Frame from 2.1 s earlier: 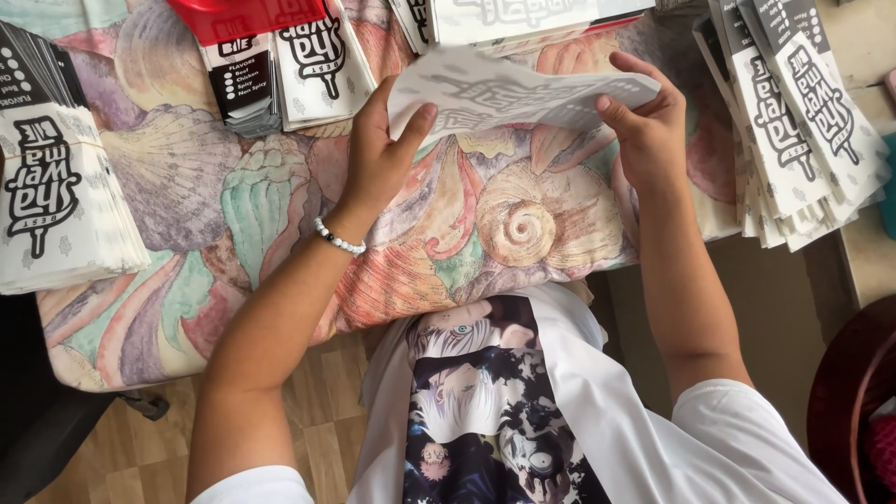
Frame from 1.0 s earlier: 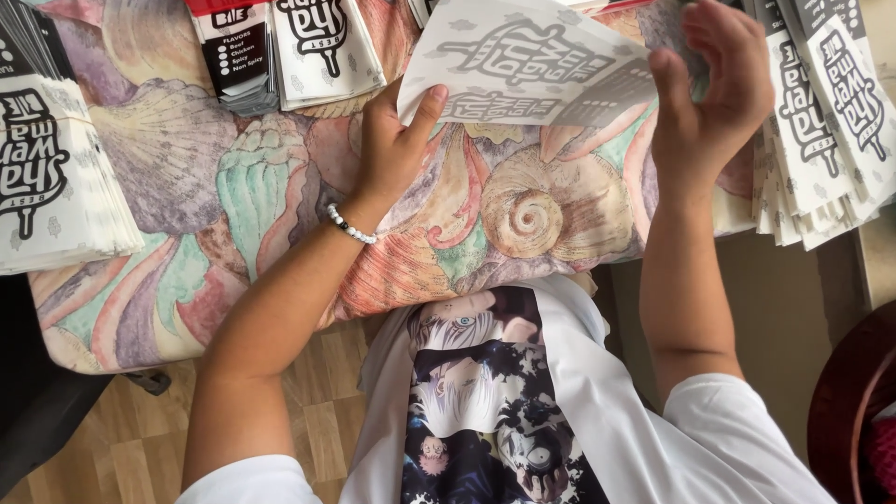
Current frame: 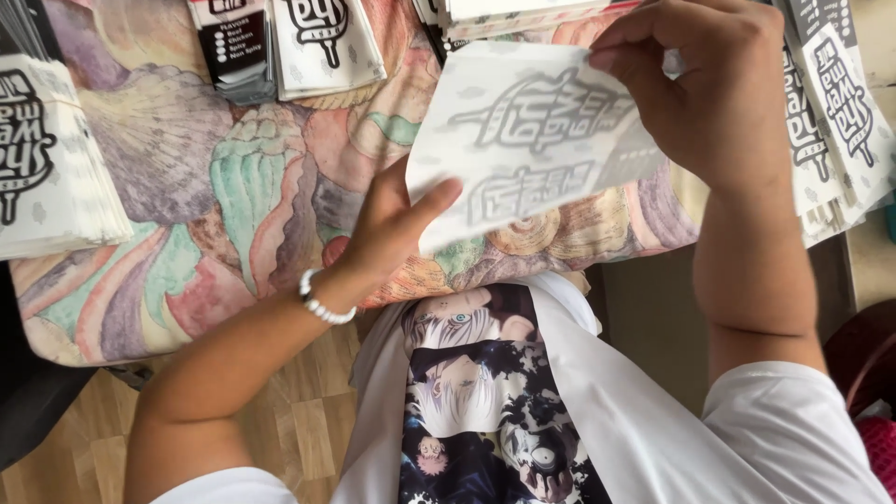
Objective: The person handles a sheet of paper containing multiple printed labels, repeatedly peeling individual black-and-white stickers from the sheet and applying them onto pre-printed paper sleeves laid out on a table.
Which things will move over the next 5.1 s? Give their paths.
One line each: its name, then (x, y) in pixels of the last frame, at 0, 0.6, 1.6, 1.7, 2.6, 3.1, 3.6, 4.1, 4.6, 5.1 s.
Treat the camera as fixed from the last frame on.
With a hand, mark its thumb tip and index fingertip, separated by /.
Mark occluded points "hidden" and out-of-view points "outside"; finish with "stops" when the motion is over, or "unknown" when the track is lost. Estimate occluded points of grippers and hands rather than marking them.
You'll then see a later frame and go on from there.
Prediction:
printed shawarma paper wrapper: (532, 137) (520, 198) (518, 197) (517, 197) (515, 199) (514, 201) (516, 201) (521, 200) (533, 196) (535, 196)
left hand: (448, 178)/(458, 149) (440, 122)/(447, 111) (433, 122)/(437, 113) (431, 121)/(433, 116) (447, 116)/(427, 125) (452, 125)/(440, 129) (427, 132)/(417, 133) (449, 147)/(470, 118) (451, 153)/(470, 122) (451, 154)/(472, 120)
right hand: (594, 42)/(597, 55) (518, 119)/(513, 126) (510, 119)/(510, 122) (510, 120)/(510, 122) (522, 137)/(494, 124) (517, 138)/(489, 128) (524, 135)/(468, 127) (523, 132)/(476, 125) (625, 124)/(578, 127) (616, 121)/(592, 123)

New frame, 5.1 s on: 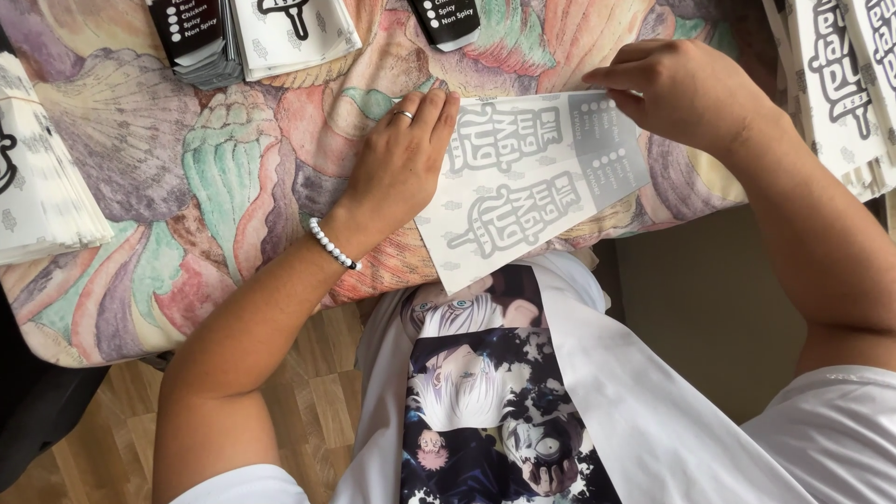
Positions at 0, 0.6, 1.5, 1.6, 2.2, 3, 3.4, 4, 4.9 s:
printed shawarma paper wrapper: (529, 174) (522, 176) (528, 175) (529, 175) (525, 178) (519, 176) (513, 186) (515, 175) (551, 48)
left hand: (435, 133)/(455, 94) (417, 128)/(472, 97) (455, 136)/(483, 96) (456, 137)/(485, 93) (456, 141)/(485, 95) (437, 130)/(469, 95) (451, 133)/(484, 98) (529, 138)/(513, 83) (477, 38)/(477, 22)
right hand: (619, 83)/(592, 87) (610, 104)/(561, 91) (635, 103)/(625, 95) (653, 93)/(651, 102) (577, 116)/(564, 105) (601, 107)/(588, 108) (509, 125)/(501, 119) (639, 103)/(614, 96) (627, 69)/(625, 16)

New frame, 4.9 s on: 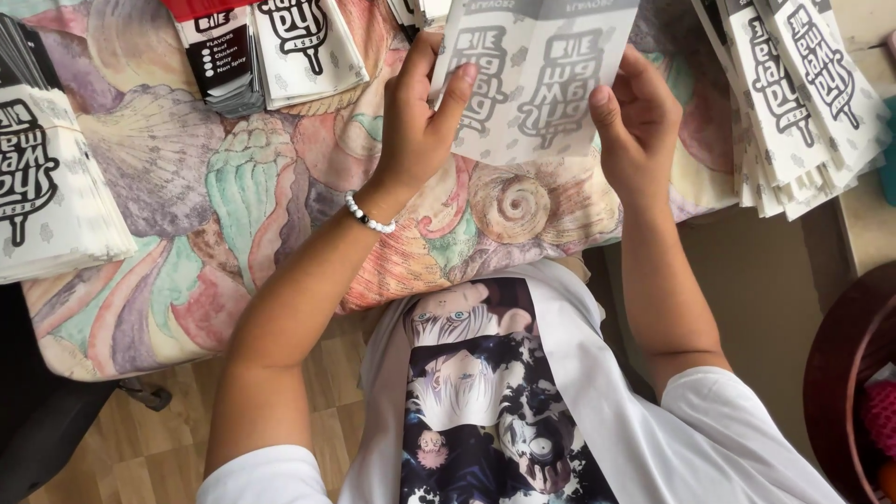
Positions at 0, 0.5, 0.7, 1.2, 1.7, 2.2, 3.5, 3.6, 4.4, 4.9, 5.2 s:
printed shawarma paper wrapper: (532, 77) (563, 104) (521, 130) (507, 130) (490, 120) (515, 128) (505, 135) stops
left hand: (471, 70)/(470, 58) (340, 35)/(382, 37) (421, 105)/(413, 66) (402, 111)/(406, 105) (392, 113)/(396, 115) (426, 192)/(429, 204) (423, 189)/(422, 203) (423, 189)/(422, 203) (423, 189)/(434, 180) (394, 191)/(439, 179) (398, 185)/(437, 176)
right hand: (595, 91)/(590, 52) (597, 28)/(613, 30) (518, 67)/(524, 61) (494, 62)/(502, 63) (473, 202)/(467, 203) (467, 200)/(460, 190) (459, 179)/(464, 183) (460, 180)/(465, 185) (502, 179)/(505, 180) (554, 169)/(539, 161) (568, 162)/(552, 158)

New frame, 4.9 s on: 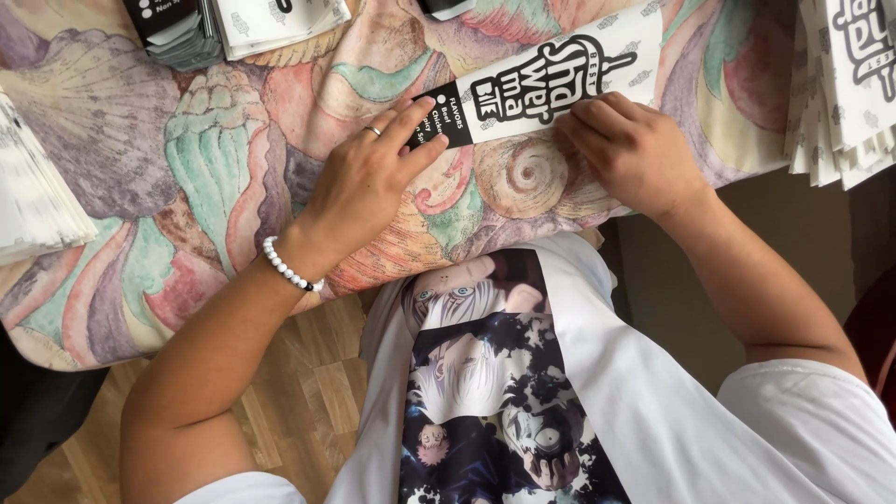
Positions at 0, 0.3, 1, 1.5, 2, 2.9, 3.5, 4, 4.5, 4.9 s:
left hand: (390, 154)/(442, 139) (394, 147)/(440, 136) (412, 149)/(440, 140) (405, 146)/(436, 143) (434, 150)/(432, 159) (421, 150)/(446, 144) (449, 144)/(465, 142) (429, 142)/(466, 135) (427, 144)/(469, 128) (446, 147)/(475, 127)
right hand: (579, 126)/(561, 116) (596, 117)/(577, 112) (606, 116)/(591, 110) (613, 114)/(597, 110) (481, 104)/(460, 89) unknown

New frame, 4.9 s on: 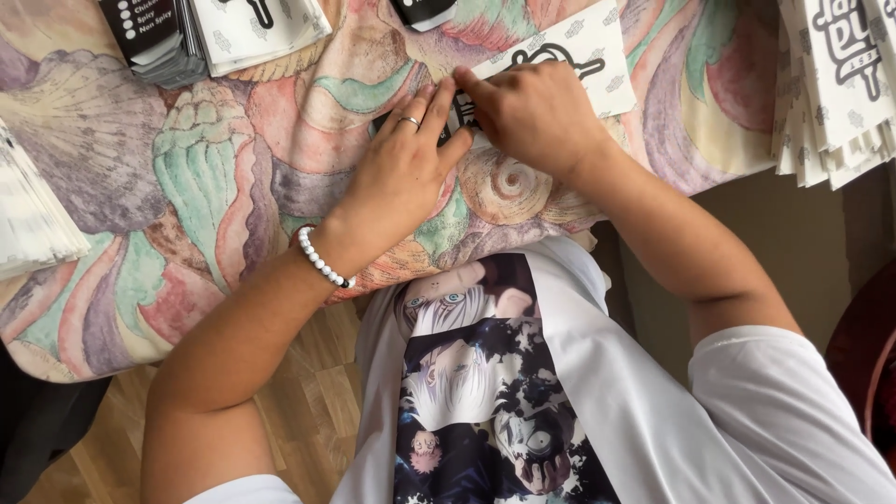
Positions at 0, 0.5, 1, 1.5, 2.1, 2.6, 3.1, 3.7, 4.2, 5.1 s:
printed shawarma paper wrapper: (515, 77) (511, 93) (507, 94) (504, 96) (507, 89) (506, 92) (509, 91) (511, 95) (547, 120) outside
left hand: (434, 156)/(461, 135) (425, 159)/(498, 124) (411, 149)/(434, 117) (410, 143)/(430, 110) (397, 151)/(460, 111) (415, 147)/(434, 130) (401, 150)/(439, 127) (444, 100)/(427, 91) (464, 95)/(454, 125) outside
right hand: (473, 96)/(458, 68) (638, 44)/(605, 32) (606, 120)/(591, 128) (563, 112)/(522, 77) (662, 31)/(629, 1) (605, 136)/(590, 134) (610, 123)/(589, 123) (604, 131)/(591, 126) (604, 106)/(609, 101) outside

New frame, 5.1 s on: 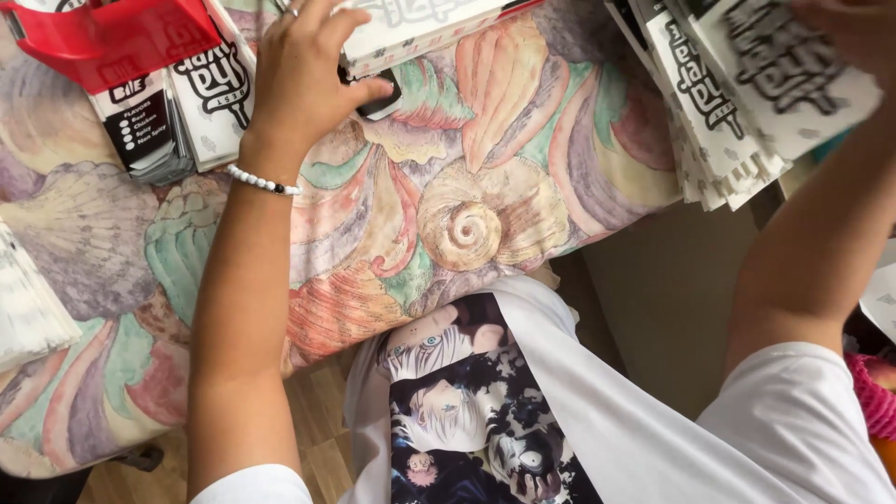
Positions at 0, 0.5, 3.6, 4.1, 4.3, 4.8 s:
printed shawarma paper wrapper: (777, 56) (723, 49) stops
printed shawarma paper wrapper: (427, 17) outside outside (330, 4) (315, 11) (242, 45)
left hand: (389, 86)/(365, 20) (359, 32)/(353, 34) (359, 12)/(334, 10) unknown
right hand: (671, 15)/(678, 10) (407, 29)/outside outside unknown

